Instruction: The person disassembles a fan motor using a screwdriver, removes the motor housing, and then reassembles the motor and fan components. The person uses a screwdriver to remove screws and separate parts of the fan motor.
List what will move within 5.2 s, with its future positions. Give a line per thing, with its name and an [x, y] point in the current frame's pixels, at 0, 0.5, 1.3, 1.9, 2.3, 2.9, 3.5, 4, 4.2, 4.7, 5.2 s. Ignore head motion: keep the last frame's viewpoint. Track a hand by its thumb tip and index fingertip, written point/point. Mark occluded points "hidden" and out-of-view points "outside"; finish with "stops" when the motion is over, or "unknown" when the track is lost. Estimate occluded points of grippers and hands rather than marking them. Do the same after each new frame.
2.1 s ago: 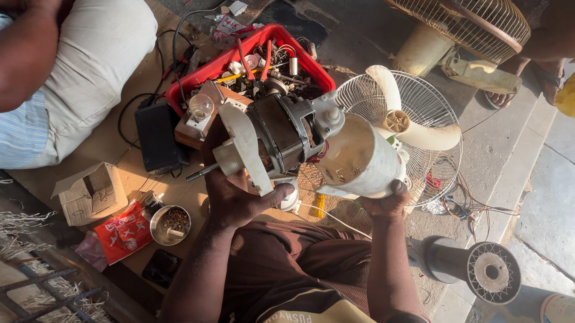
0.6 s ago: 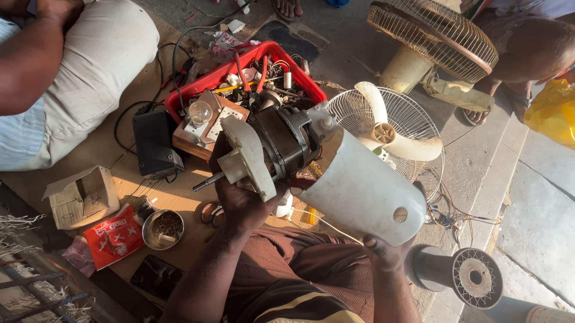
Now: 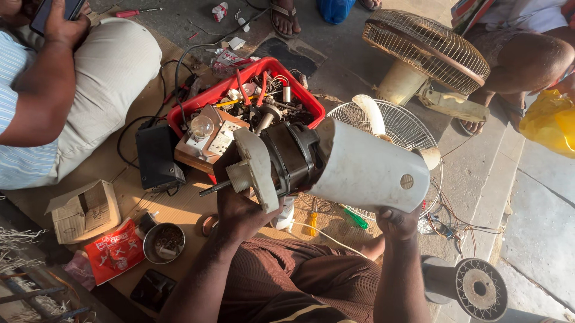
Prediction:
fan motor with front plate and green-white neck: [274, 164] [272, 158] [272, 127] [267, 130] [265, 138] [269, 155] [268, 162] [212, 151] [199, 145] [196, 129] [191, 128]
white plastic motor cover: [368, 169] [346, 161] [341, 144] [336, 151] [337, 154] [302, 229] [300, 233] [248, 220] [242, 215] [261, 175] [254, 179]
left hand: [288, 200]/[254, 156] [277, 207]/[261, 127] [269, 166]/[263, 122] [267, 163]/[265, 122] [264, 170]/[265, 127] [253, 160]/[265, 130] [237, 155]/[249, 130] [195, 149]/[199, 129] [196, 153]/[197, 136] [218, 159]/[213, 144] [217, 162]/[211, 148]
right hand: [387, 212]/[404, 158] [387, 192]/[385, 123] [381, 173]/[374, 137] [364, 186]/[365, 141] [349, 195]/[382, 138] [346, 290]/[334, 202] [344, 278]/[325, 172] [291, 284]/[276, 204] [293, 279]/[275, 196] [310, 252]/[299, 166] [294, 268]/[293, 181]

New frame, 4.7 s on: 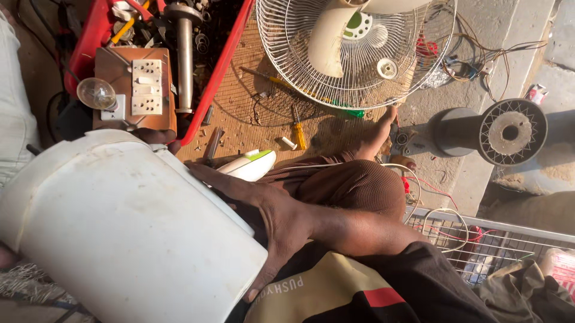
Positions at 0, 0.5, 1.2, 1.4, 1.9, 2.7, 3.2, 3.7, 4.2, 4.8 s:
fan motor with front plate and green-white neck: [76, 151] [72, 151] [81, 155] [75, 158] [174, 142] [181, 176] [206, 153] [376, 228] [382, 239] [383, 237]
white plastic motor cover: [135, 238] [134, 240] [163, 232] [173, 233] [254, 210] [237, 286] [298, 187] [411, 208] [404, 207] [400, 203]
left hand: [125, 176]/[125, 144] [130, 178]/[128, 148] [113, 189]/[113, 160] [108, 191]/[110, 159] [160, 178]/[163, 121] [156, 202]/[164, 149] [207, 200]/[211, 120] [395, 287]/[406, 192] [396, 292]/[400, 213] [408, 275]/[396, 212]
right hand: [250, 293]/[202, 169] [248, 299]/[198, 201] [267, 266]/[205, 187] [267, 254]/[214, 182] [329, 274]/[309, 175] outside/[244, 236] [416, 266]/[373, 176] [420, 205]/[387, 189] [428, 246]/[398, 189] [415, 242]/[394, 191]

